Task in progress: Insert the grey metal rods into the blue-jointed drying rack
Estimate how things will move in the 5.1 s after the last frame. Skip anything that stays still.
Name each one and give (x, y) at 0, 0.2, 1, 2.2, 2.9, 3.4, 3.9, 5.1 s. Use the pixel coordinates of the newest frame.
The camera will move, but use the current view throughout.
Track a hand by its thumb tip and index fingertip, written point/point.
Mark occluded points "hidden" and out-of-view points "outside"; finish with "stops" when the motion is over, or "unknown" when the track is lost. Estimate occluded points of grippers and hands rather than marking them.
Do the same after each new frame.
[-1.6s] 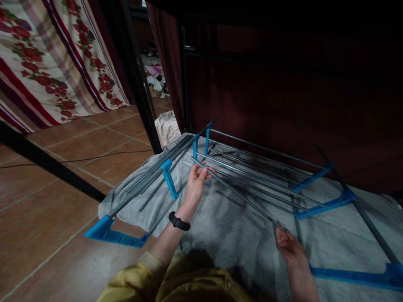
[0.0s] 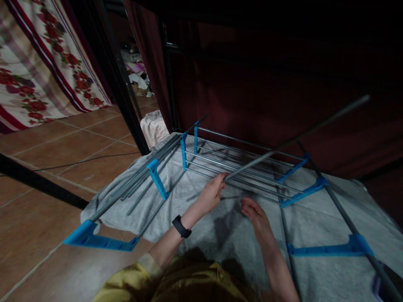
grey metal rod: (255, 163) (250, 185) (235, 197) (231, 201) (225, 196) (232, 182) (236, 176) (233, 159)
left hand: (223, 187)/(230, 177) (219, 194)/(231, 188) (218, 195)/(226, 193) (212, 199)/(219, 196) (204, 193)/(208, 193) (210, 184)/(212, 183) (214, 177)/(217, 174) (212, 158)/(224, 154)
right hand: (245, 205)/(245, 201) (259, 202)/(260, 195) (265, 206)/(266, 209) (265, 214)/(267, 216) (268, 207)/(271, 212) (289, 184)/(287, 188) (295, 177)/(294, 180) (312, 189)/(318, 182)

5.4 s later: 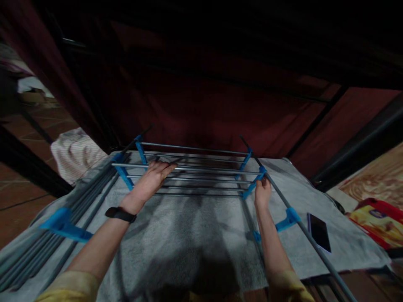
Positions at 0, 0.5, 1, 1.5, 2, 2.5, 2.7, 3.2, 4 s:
grey metal rod: (188, 169) (195, 171) stops
left hand: (164, 174)/(179, 166) (170, 173)/(177, 168) (158, 176)/(163, 168) (125, 167)/(120, 159) (124, 168)/(123, 164) stops
right hand: (259, 180)/(261, 173) (229, 190)/(232, 179) (206, 175)/(202, 169) (202, 174)/(200, 170) stops

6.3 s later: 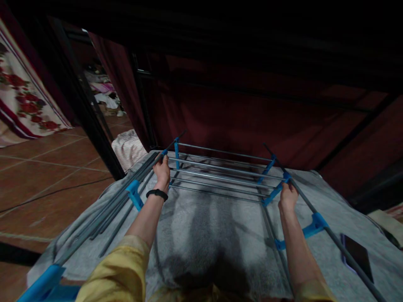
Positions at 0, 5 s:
left hand: (166, 156)/(166, 153) (144, 277)/(153, 263)
right hand: (283, 182)/(283, 179) (256, 211)/(257, 214)

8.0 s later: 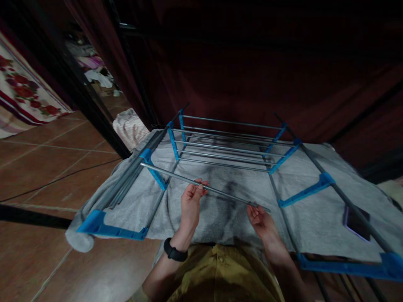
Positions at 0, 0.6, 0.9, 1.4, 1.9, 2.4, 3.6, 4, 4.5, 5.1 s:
grey metal rod: (213, 190) (191, 178) (186, 170) (200, 132) (241, 184) (221, 194) (216, 194) (218, 193) (221, 193) (222, 197)
left hand: (203, 186)/(202, 182) (211, 185)/(210, 180) (210, 182)/(207, 176) (222, 193)/(222, 185) (202, 199)/(212, 190) (188, 204)/(199, 195) (185, 197)/(188, 195) (187, 196)/(192, 194) stops
right hand: (256, 206)/(258, 207) (247, 205)/(250, 205) (246, 208)/(250, 208) (232, 212)/(233, 208) (252, 195)/(251, 192) (257, 195)/(258, 190) (262, 192)/(265, 192) (262, 190)/(263, 192) (264, 194)/(264, 194) (265, 200)/(265, 199)

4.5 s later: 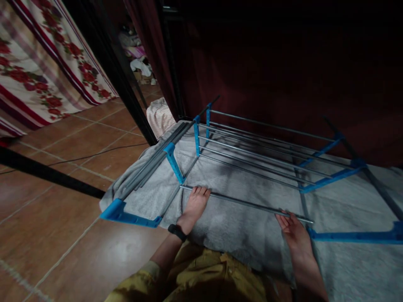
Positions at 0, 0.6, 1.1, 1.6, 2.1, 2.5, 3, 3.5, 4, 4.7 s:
grey metal rod: (238, 200) (238, 205) (233, 202) (242, 200) (243, 200) (243, 198) (242, 196) (240, 194) (233, 189) (225, 185)
left hand: (204, 196)/(210, 193) (203, 197)/(208, 195) (201, 199)/(206, 196) (216, 206)/(217, 202) (210, 194)/(207, 192) (204, 188)/(204, 187) (207, 187)/(203, 184) (210, 185)/(206, 182) (210, 180)/(206, 174) (213, 180)/(208, 172)
right hand: (290, 215)/(290, 214) (290, 222)/(290, 221) (286, 215)/(289, 214) (285, 208)/(287, 209) (285, 209)/(287, 209) (286, 210)/(287, 208) (286, 210)/(288, 209) (285, 209)/(286, 209) (285, 212)/(288, 211) (285, 215)/(289, 215)

